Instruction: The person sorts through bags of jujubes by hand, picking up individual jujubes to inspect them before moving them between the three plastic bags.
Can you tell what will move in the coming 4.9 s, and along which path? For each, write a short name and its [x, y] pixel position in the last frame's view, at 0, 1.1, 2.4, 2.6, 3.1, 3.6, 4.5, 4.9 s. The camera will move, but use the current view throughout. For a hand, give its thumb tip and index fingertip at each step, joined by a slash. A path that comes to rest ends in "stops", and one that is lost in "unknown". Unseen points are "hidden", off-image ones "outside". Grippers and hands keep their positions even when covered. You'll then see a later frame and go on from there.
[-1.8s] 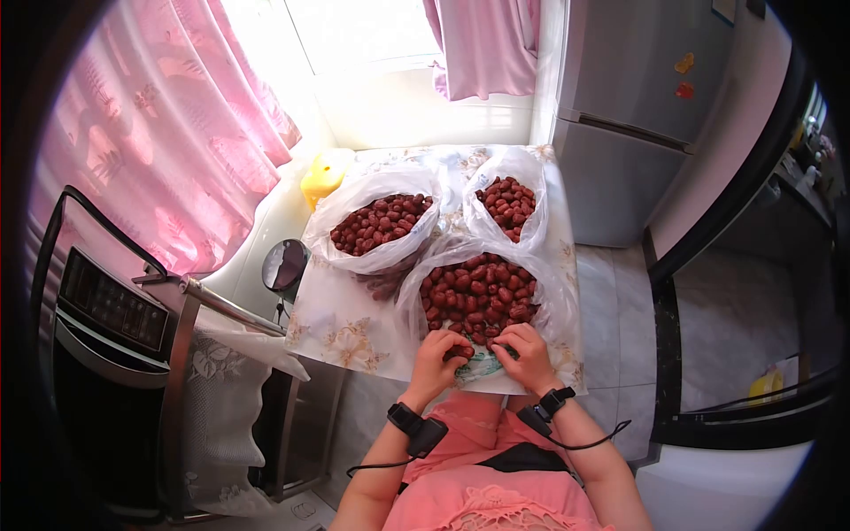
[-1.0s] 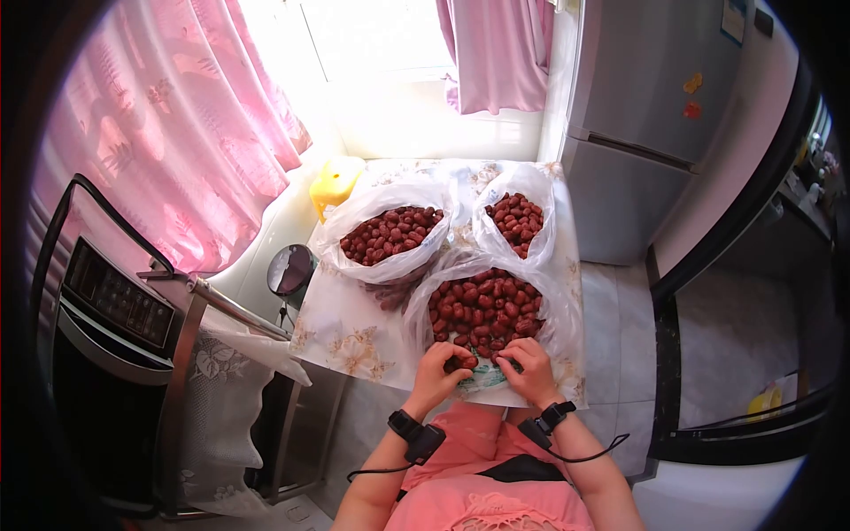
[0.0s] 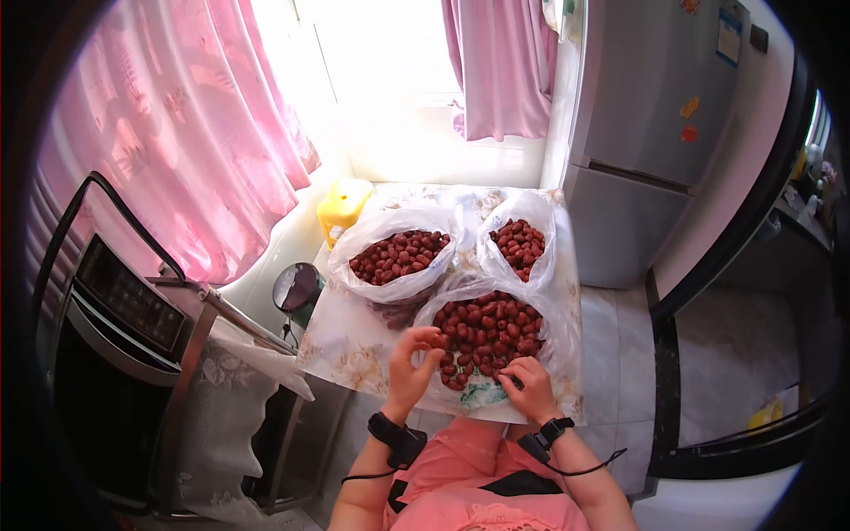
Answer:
left hand: [441, 350]/[438, 335] [473, 386]/[477, 376] [392, 498]/[392, 507] [396, 501]/[397, 509] [402, 504]/[406, 512] [410, 504]/[415, 512] [401, 511]/[409, 518] [385, 456]/[392, 452]

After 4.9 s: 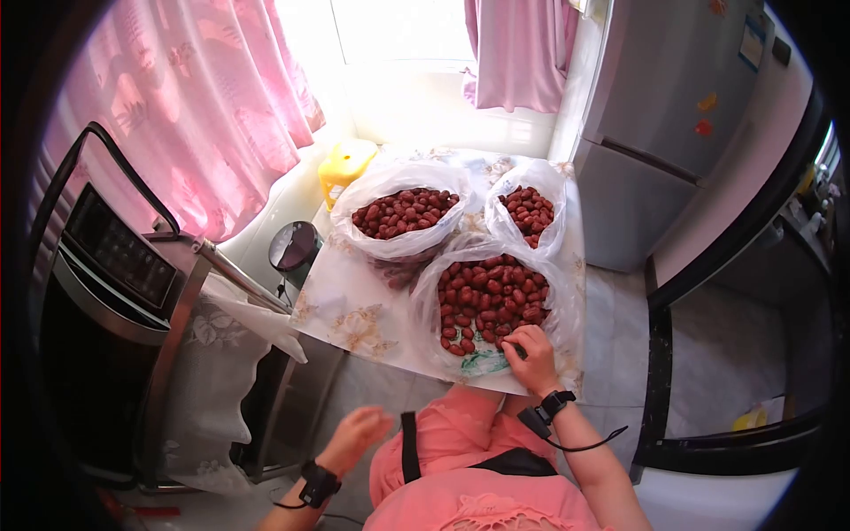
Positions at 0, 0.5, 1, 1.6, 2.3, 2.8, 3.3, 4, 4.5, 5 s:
dark red jujube: hidden hidden [467, 343] [458, 337] [450, 343] [449, 345] [445, 323] hidden hidden hidden
left hand: [379, 423]/[387, 419] [472, 345]/[474, 334] [470, 353]/[470, 340] [454, 341]/[462, 332] [463, 350]/[461, 338] [470, 356]/[461, 341] [453, 333]/[448, 321] [460, 318]/[463, 306] [470, 354]/[473, 336] [482, 357]/[480, 344]

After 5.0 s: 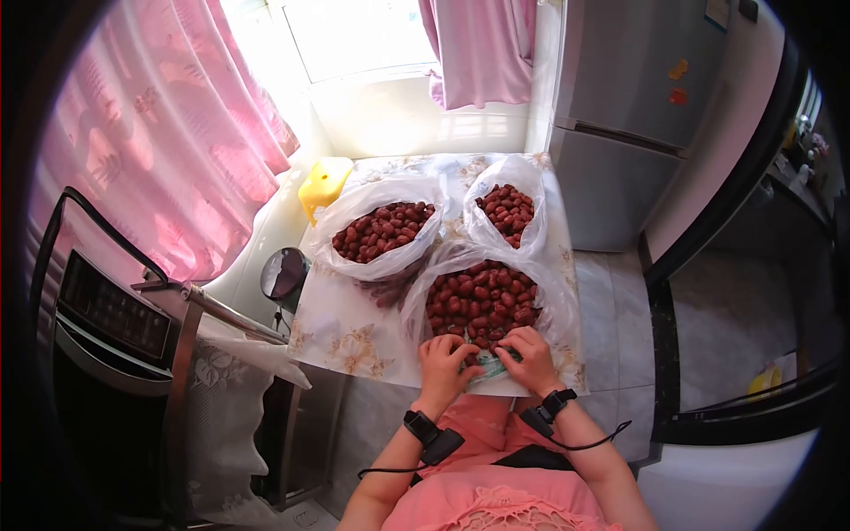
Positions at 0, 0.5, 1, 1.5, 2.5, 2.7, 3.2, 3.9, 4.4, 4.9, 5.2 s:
dark red jujube: [470, 358] [477, 347] [490, 354] [492, 355] [523, 220] hidden hidden hidden hidden hidden hidden
left hand: [478, 365]/[474, 352] [474, 355]/[475, 342] [489, 364]/[489, 348] [492, 366]/[490, 349] [490, 371]/[491, 351] [490, 372]/[492, 352] [489, 372]/[490, 354] [489, 370]/[490, 354] [489, 369]/[490, 356] [467, 348]/[465, 340] [453, 343]/[451, 337]
right hand: [499, 350]/[504, 346] [495, 355]/[502, 345] [492, 363]/[497, 351] [493, 363]/[496, 350] [511, 239]/[518, 214] [484, 239]/[495, 213] [477, 243]/[480, 226] [519, 264]/[514, 253] [507, 301]/[501, 288] [506, 345]/[505, 338] [498, 354]/[504, 344]

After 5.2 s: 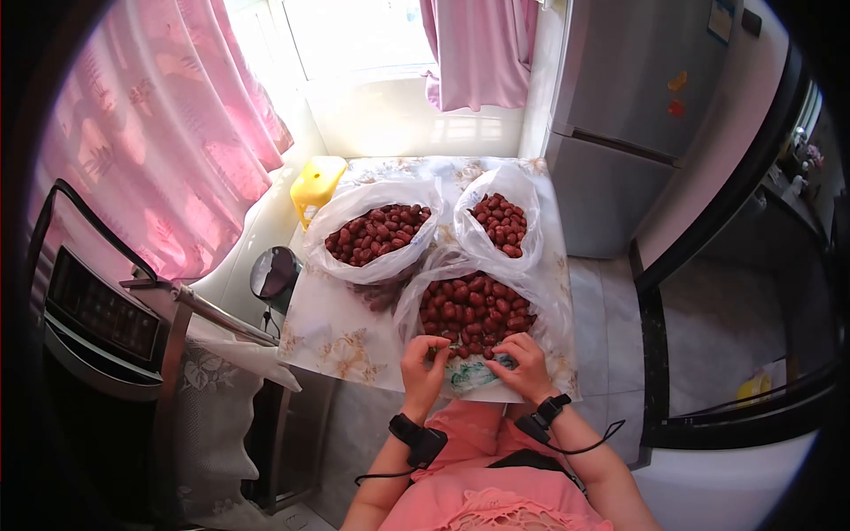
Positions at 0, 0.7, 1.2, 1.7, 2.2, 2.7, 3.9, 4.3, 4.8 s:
dark red jujube: hidden [452, 353] [444, 351] [445, 356] [445, 361] [438, 352] [488, 349] stops
left hand: [446, 349]/[445, 343] [448, 360]/[453, 346] [440, 357]/[448, 342] [447, 360]/[444, 348] [447, 364]/[449, 356] [437, 354]/[437, 344] [485, 355]/[487, 342] stops

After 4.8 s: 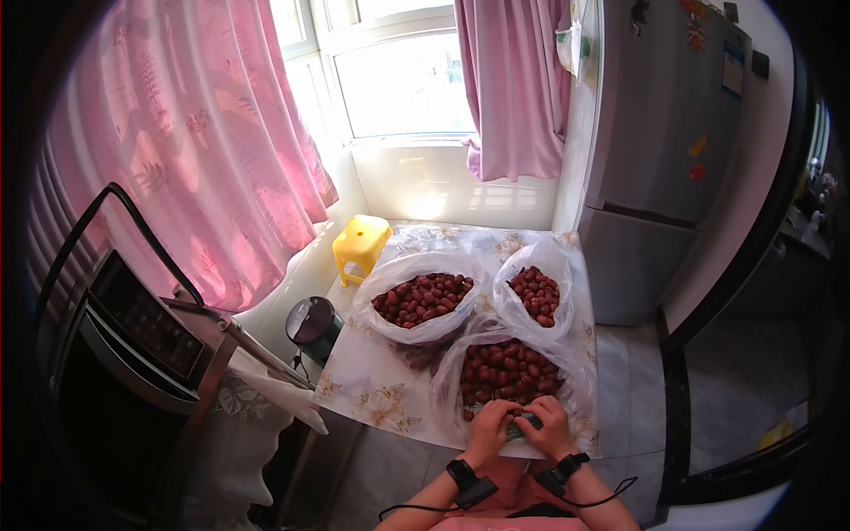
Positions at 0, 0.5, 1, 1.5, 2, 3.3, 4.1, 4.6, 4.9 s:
dark red jujube: [517, 412] [517, 411] [516, 412] [516, 412] [518, 411] [522, 410] [555, 314] hidden hidden
right hand: [518, 420]/[525, 410] [517, 423]/[520, 403] [518, 422]/[520, 406] [518, 423]/[521, 409] [520, 422]/[521, 408] [520, 418]/[521, 402] [545, 325]/[552, 313] [517, 421]/[521, 411] [516, 422]/[521, 412]

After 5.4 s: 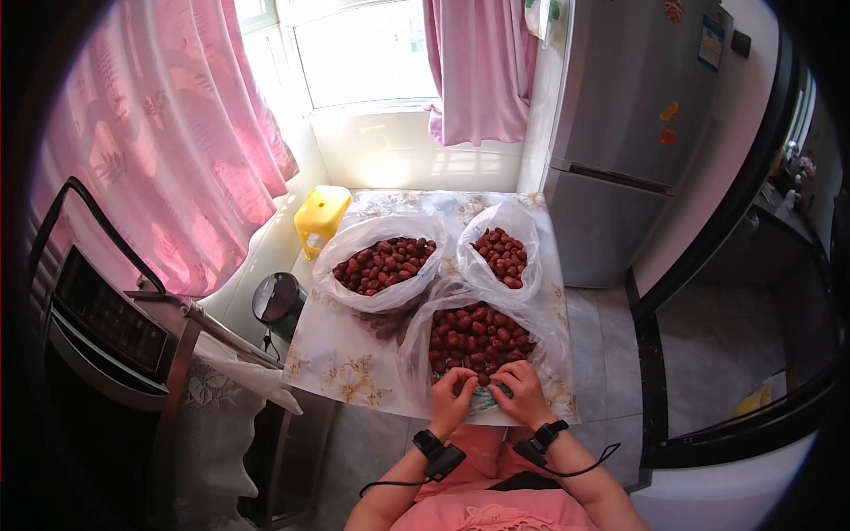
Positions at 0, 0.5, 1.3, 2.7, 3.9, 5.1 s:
dark red jujube: hidden [504, 345] [514, 358] [527, 273] hidden hidden
left hand: [475, 378]/[473, 376] [475, 378]/[474, 374] [476, 378]/[474, 375] [476, 378]/[474, 376] [476, 378]/[474, 376] [433, 384]/[431, 374]
right hand: [491, 388]/[494, 379] [502, 359]/[502, 345] [511, 364]/[516, 352] [524, 277]/[533, 263] [506, 381]/[509, 371] [506, 381]/[512, 373]

